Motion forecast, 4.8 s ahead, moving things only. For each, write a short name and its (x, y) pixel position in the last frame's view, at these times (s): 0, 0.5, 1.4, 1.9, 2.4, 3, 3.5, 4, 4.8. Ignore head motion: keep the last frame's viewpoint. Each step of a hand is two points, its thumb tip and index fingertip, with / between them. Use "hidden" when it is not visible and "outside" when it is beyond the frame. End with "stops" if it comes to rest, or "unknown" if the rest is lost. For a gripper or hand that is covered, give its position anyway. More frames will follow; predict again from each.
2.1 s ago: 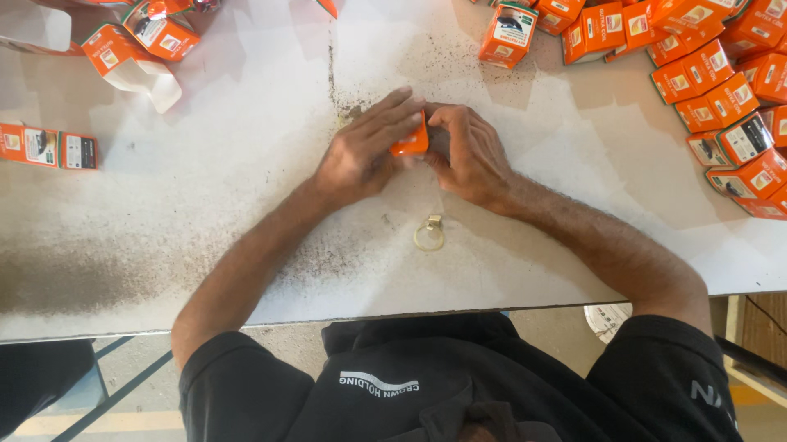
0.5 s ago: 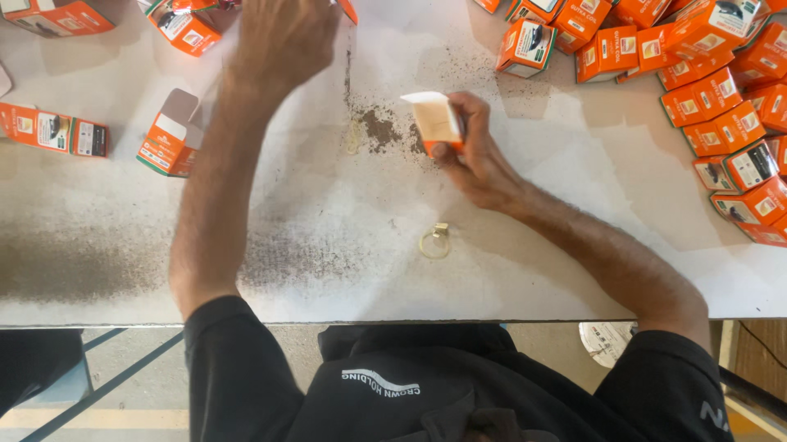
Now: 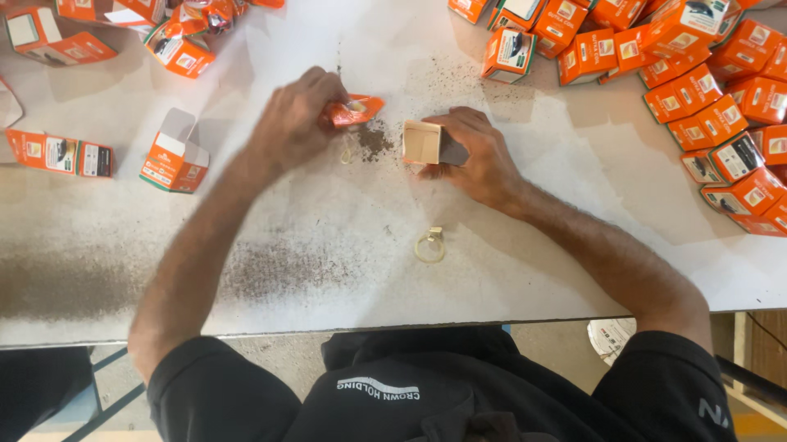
orange carton: (422, 142) (420, 149) (413, 141) (417, 142) (414, 142) (454, 50) stops
orange plastic packet: (353, 110) (424, 151) (410, 141) hidden hidden hidden hidden hidden hidden
orange plastic packet: hidden hidden hidden hidden hidden (263, 34) (301, 30) (419, 166) (400, 129)
left hand: (345, 114)/(342, 96) (427, 167)/(422, 141) (401, 133)/(409, 124) (417, 164)/(415, 144) (387, 170)/(391, 144) (330, 128)/(323, 106) (305, 42)/(291, 21) (420, 161)/(421, 148) (407, 130)/(402, 124)
right hand: (420, 179)/(425, 126) (417, 177)/(423, 131) (420, 167)/(419, 136) (423, 165)/(445, 129) (425, 152)/(423, 112) (406, 181)/(412, 107) (416, 161)/(431, 101) (425, 164)/(426, 114) (417, 164)/(427, 119)

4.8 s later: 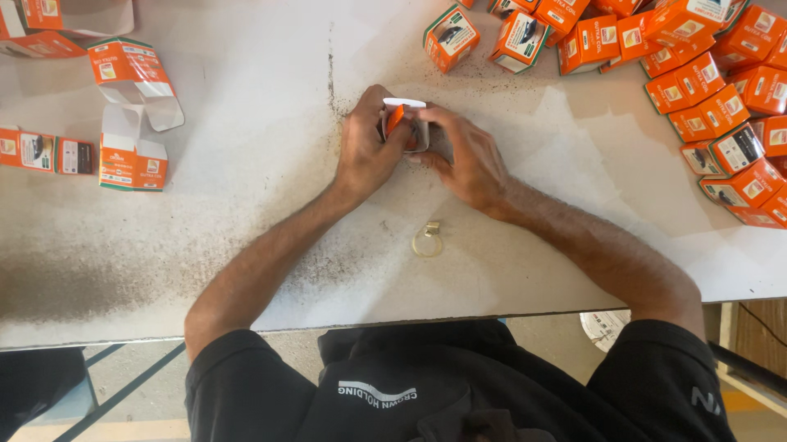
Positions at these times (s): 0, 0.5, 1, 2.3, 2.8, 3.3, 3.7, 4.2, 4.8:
orange carton: (406, 124) (412, 131) (419, 136) hidden hidden hidden hidden hidden hidden
orange carton: (133, 77) (133, 77) (133, 77) (124, 71) (406, 78) (416, 120) (411, 123) (409, 121) (401, 125)
orange plastic packet: (395, 120) (415, 126) hidden hidden hidden hidden hidden hidden hidden
orange plastic packet: hidden hidden hidden hidden hidden (357, 17) (414, 123) (415, 126) hidden
left hand: (402, 121)/(397, 115) (406, 123)/(403, 119) (410, 159)/(419, 132) (169, 93)/(85, 68) (346, 17)/outside (363, 13)/outside (409, 130)/(403, 124) (435, 142)/(413, 122) (412, 125)/(398, 111)
right hand: (413, 157)/(423, 110) (413, 158)/(425, 130) (420, 153)/(447, 111) unknown

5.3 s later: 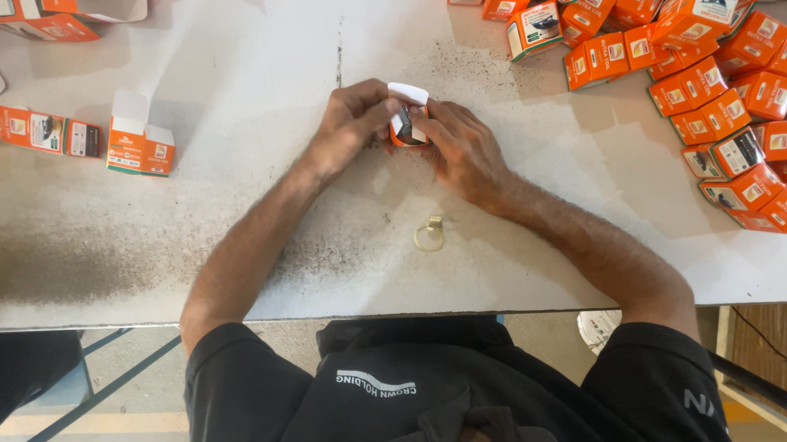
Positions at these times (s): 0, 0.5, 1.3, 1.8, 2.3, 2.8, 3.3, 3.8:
orange carton: (408, 120) (413, 132) (481, 39) (499, 20) stops
orange carton: (140, 144) (140, 144) (140, 144) (431, 95) (403, 122) (411, 114) (399, 118) (395, 120)
orange plastic packet: hidden hidden hidden hidden (331, 7) (410, 138) (393, 122) (388, 119)
left hand: (392, 107)/(403, 106) (413, 166)/(408, 130) (267, 130)/(219, 92) (401, 112)/(404, 71) (338, 7)/outside (408, 146)/(417, 113) (401, 122)/(399, 107) (399, 111)/(390, 103)
right hand: (417, 148)/(414, 118) (425, 150)/(441, 111) (446, 87)/(496, 25) (407, 138)/(417, 98) (399, 153)/(415, 110) (416, 148)/(417, 107) (407, 154)/(410, 102) (410, 151)/(400, 107)

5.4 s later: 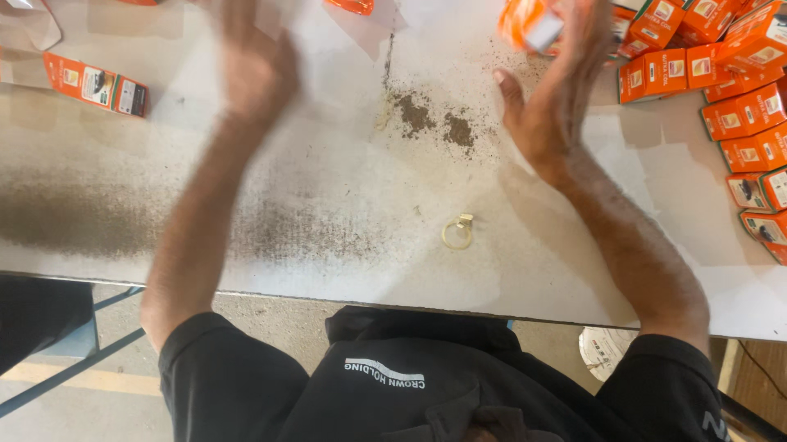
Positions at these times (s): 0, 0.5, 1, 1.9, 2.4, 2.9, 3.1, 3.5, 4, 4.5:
orange carton: (529, 25) (491, 12) (491, 12) (491, 12) (491, 12) (491, 12) (491, 12) (491, 12) hidden hidden
orange carton: hidden (447, 64) (448, 113) (452, 107) (448, 107) (455, 114) (452, 114) (453, 113) (553, 35) (592, 3)
orange plastic packet: (350, 5) (350, 5) outside (449, 111) (441, 109) hidden hidden hidden hidden hidden
orange carton: (607, 45) (607, 45) (607, 45) (607, 45) (607, 45) (607, 45) (607, 45) (607, 45) (636, 65) (655, 45)
left hand: (290, 29)/(281, 21) (422, 108)/(435, 78) (385, 7)/outside (442, 107)/(435, 88) (427, 115)/(443, 97) (453, 133)/(457, 101) (447, 138)/(449, 112) (448, 146)/(436, 134) (581, 43)/outside (599, 42)/outside
right hand: (492, 75)/(557, 14) (432, 161)/(455, 85) (442, 145)/(461, 93) (447, 145)/(464, 91) (449, 140)/(451, 102) (449, 138)/(474, 102) (449, 138)/(479, 104) (446, 139)/(475, 100) (566, 102)/(635, 34) (592, 83)/(699, 19)

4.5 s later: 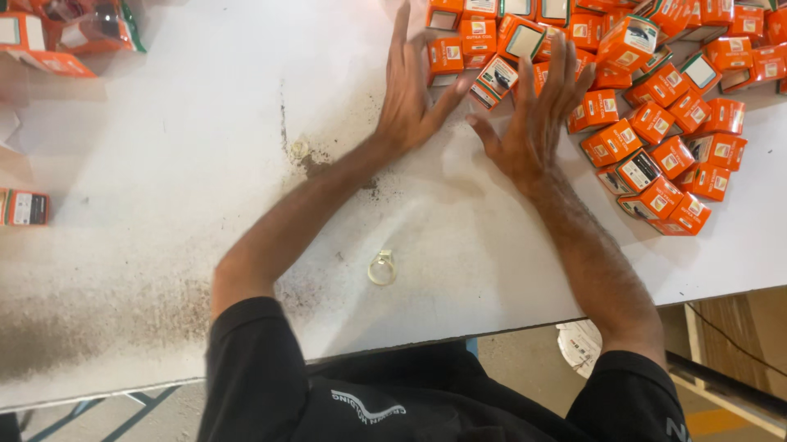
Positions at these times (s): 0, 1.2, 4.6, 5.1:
orange carton: hidden hidden (272, 156) (369, 178)
left hand: (463, 83)/(429, 29) (373, 133)/(382, 102) (175, 126)/(136, 87) (217, 100)/(206, 77)
right hand: (469, 116)/(527, 55) (383, 170)/(378, 141) (290, 189)/(247, 136) (356, 208)/(369, 135)

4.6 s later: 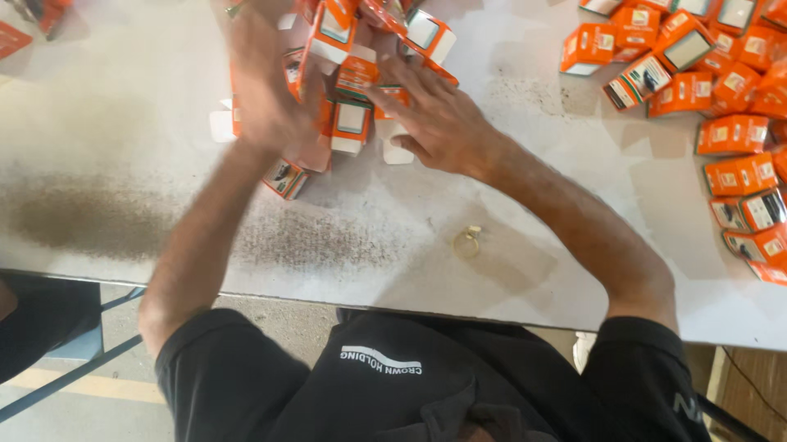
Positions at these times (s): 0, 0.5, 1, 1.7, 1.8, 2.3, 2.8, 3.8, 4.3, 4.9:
orange carton: (393, 113) (481, 156) (490, 174) (461, 189) (461, 188) (458, 194) (457, 195) (457, 201) hidden hidden
orange carton: (427, 39) (427, 39) (427, 39) (427, 39) (427, 39) hidden hidden hidden (510, 159) (498, 174)
left hand: (313, 64)/(292, 19) (355, 45)/(354, 21) unknown
right hand: (399, 148)/(379, 89) (457, 181)/(497, 114) (481, 202)/(506, 162) (463, 222)/(474, 179) (461, 221)/(474, 177) (460, 219)/(482, 178) (466, 216)/(469, 186) (467, 212)/(488, 179) (479, 186)/(515, 141) (472, 202)/(494, 162)

